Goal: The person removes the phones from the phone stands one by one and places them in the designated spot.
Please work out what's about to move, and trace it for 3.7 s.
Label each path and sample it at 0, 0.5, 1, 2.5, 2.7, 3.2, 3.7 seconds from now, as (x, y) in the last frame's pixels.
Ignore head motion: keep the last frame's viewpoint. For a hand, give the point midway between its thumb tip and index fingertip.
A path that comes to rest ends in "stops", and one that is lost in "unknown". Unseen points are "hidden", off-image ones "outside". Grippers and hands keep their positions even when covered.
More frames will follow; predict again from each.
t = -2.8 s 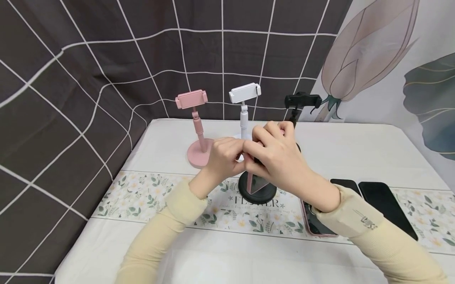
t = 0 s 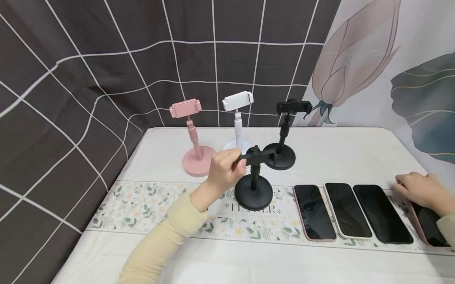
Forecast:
pink-cased smartphone: hidden hidden (418, 220) (423, 211) stops
black phone stand: (255, 176) (255, 175) (255, 175) (307, 152) (327, 147) (337, 140) (339, 143)
left hand: (242, 163) (242, 163) (242, 163) (320, 126) (344, 122) (355, 118) (357, 118)

